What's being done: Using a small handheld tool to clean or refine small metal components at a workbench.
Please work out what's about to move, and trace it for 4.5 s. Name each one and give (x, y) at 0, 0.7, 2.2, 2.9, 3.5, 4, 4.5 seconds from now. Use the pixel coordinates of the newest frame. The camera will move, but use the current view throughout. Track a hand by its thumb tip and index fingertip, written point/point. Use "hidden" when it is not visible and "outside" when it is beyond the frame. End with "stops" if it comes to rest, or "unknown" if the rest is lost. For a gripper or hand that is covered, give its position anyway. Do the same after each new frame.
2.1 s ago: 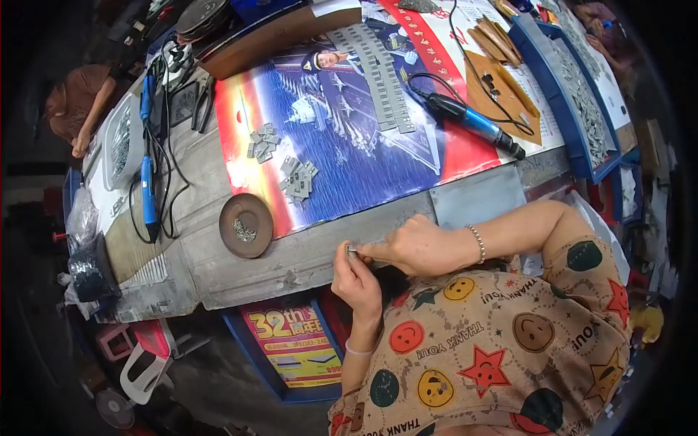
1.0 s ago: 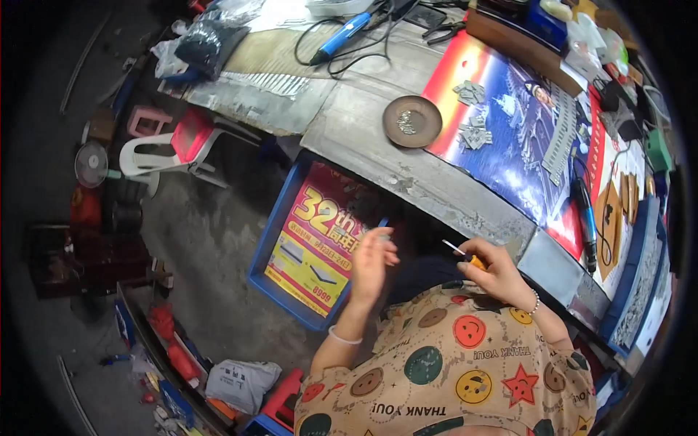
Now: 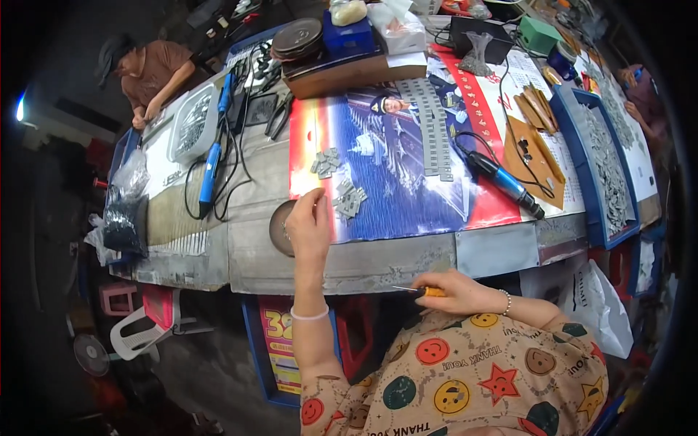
small orange-handled screwdriver: (422, 291) (433, 282) (425, 211) (432, 226) (428, 243) (432, 268) (426, 267)
small grey metal piece: hidden hidden hidden hidden (414, 249) (398, 262) (394, 262)
left hand: (321, 199)/(319, 192) (353, 213)/(341, 204) (503, 420)/(565, 379) (495, 412)/(538, 401) (408, 258)/(408, 243) (397, 267)/(400, 258) (392, 266)/(394, 257)
right hand: (421, 305)/(416, 291) (430, 295)/(427, 280) (417, 229)/(417, 222) (423, 242)/(424, 231) (418, 257)/(416, 252) (447, 281)/(437, 264) (445, 284)/(432, 264)

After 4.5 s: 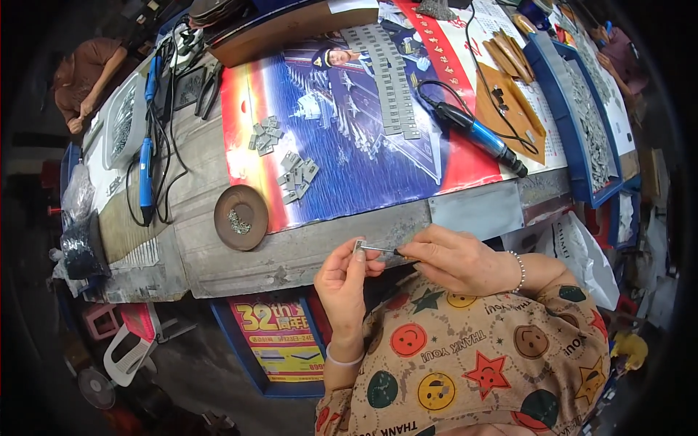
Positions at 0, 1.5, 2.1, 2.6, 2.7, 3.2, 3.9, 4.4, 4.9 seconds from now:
small orange-handled screwdriver: (399, 252) (388, 245) (379, 243) (395, 238) (401, 237) (387, 255) (386, 268) (372, 285) (375, 281)
small grey metal piece: (360, 245) (357, 239) (361, 240) (359, 240) (355, 245) (365, 263) (372, 282) (365, 298) (289, 312)
left hand: (359, 251)/(360, 238) (359, 245)/(354, 237) (360, 246)/(357, 238) (357, 248)/(357, 237) (352, 253)/(355, 241) (370, 273)/(361, 250) (375, 288)/(366, 267) (362, 301)/(359, 284) (292, 314)/(291, 307)
right hand: (425, 268)/(407, 249) (403, 261)/(381, 242) (399, 255)/(376, 240) (395, 250)/(384, 240) (399, 248)/(392, 235) (383, 271)/(383, 268) (379, 281)/(383, 282) (371, 297)/(374, 300) (369, 294)/(373, 296)

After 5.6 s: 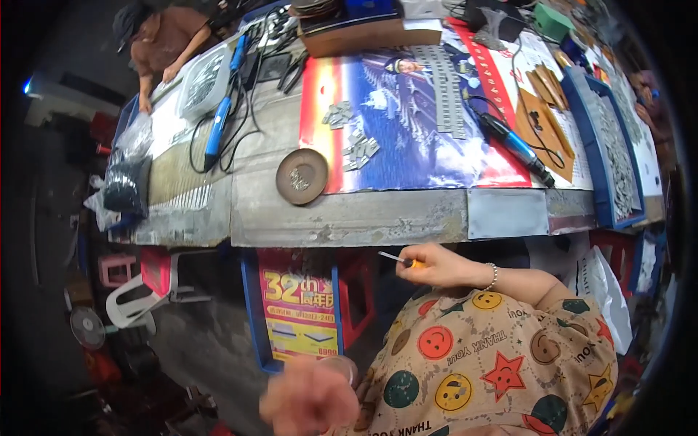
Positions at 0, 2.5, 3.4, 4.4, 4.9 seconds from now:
small orange-handled screwdriver: (408, 262) (492, 216) (488, 221) (482, 222) (440, 222)
left hand: (312, 420)/(292, 407) (420, 297)/(421, 289) (350, 181)/(347, 167) (367, 196)/(359, 201) (423, 247)/(417, 246)
right hand: (402, 275)/(403, 274) (481, 217)/(482, 218) (477, 221)/(480, 222) (473, 223)/(476, 223) (429, 232)/(427, 228)

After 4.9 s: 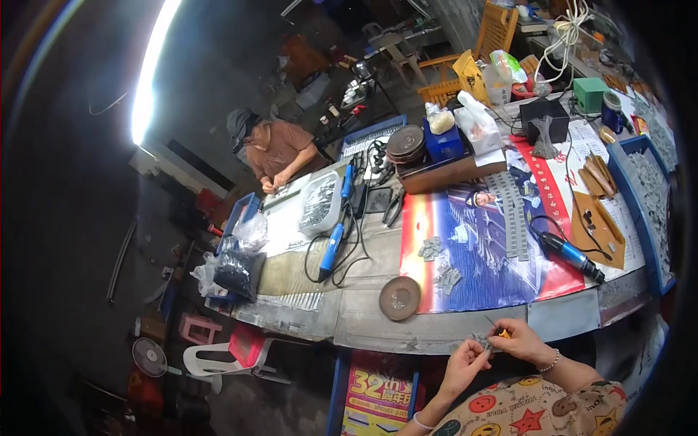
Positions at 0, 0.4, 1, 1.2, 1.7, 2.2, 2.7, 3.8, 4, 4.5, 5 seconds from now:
left hand: (487, 353)/(483, 352) (492, 351)/(490, 349) (492, 350)/(494, 350) (491, 349)/(494, 348) (490, 350)/(493, 348) (493, 349)/(497, 348) (493, 349)/(496, 348) (493, 354)/(494, 355) (490, 358)/(490, 359) (494, 355)/(494, 354) (490, 352)/(491, 350)

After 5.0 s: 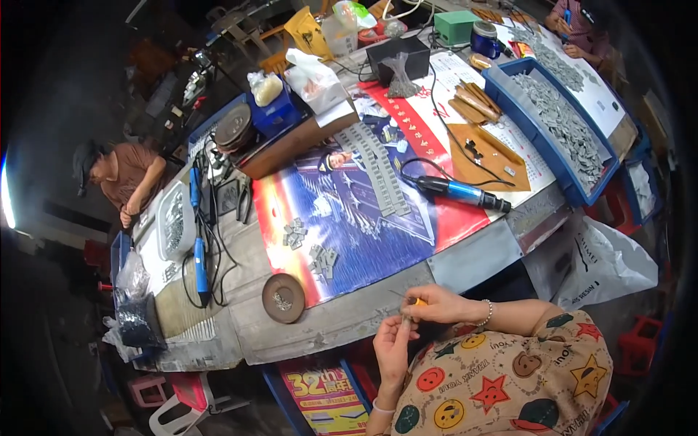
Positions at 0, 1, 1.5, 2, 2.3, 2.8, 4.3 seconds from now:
small orange-handled screwdriver: (414, 301) (416, 299) (418, 301) (427, 301) (440, 296) (430, 304) (411, 335)
small grey metal piece: (406, 317) (409, 314) (409, 317) (420, 316) (421, 320) (414, 323) (406, 326)
left hand: (407, 322)/(407, 318) (409, 320)/(412, 313) (412, 321)/(413, 315) (417, 322)/(418, 318) (421, 324)/(422, 321) (414, 327)/(412, 319) (404, 331)/(406, 319)
right hand: (405, 312)/(408, 314) (410, 311)/(413, 311) (413, 317)/(413, 315) (421, 313)/(422, 311) (430, 305)/(429, 303) (422, 316)/(422, 316) (407, 351)/(397, 345)

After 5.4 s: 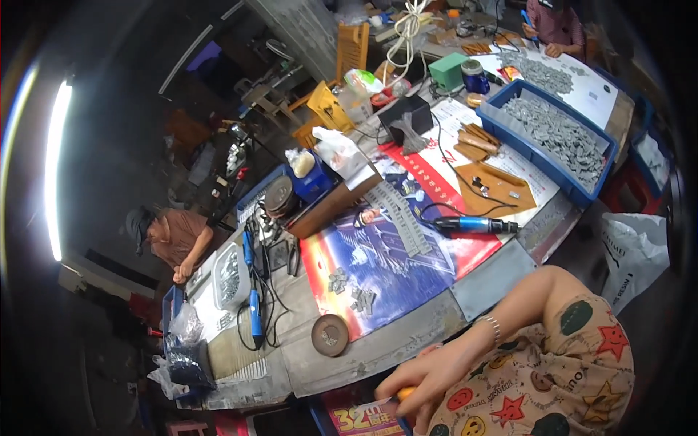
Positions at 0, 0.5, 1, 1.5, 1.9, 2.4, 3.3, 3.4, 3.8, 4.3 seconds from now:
small orange-handled screwdriver: (401, 395) (563, 284) (552, 291) (539, 300) (526, 308) (497, 331) (465, 320) (463, 322) stops
small grey metal piece: hidden (459, 324) (465, 325) (464, 327) (456, 327) (451, 332) (448, 338) (448, 339) (449, 337) (444, 331)
left hand: (438, 354)/(438, 347) (452, 330)/(456, 324) (462, 331)/(466, 324) (461, 331)/(465, 324) (453, 333)/(457, 326) (449, 337)/(452, 328) (445, 343)/(445, 332) (446, 343)/(445, 332) (449, 339)/(448, 328) (443, 335)/(446, 325)
right hand: (404, 412)/(403, 411) (560, 294)/(562, 292) (551, 293)/(552, 290) (546, 285)/(548, 283) (531, 314)/(529, 309) (499, 338)/(497, 333) (458, 332)/(458, 331) (456, 334)/(454, 333) (453, 333)/(456, 335) (461, 327)/(455, 312)

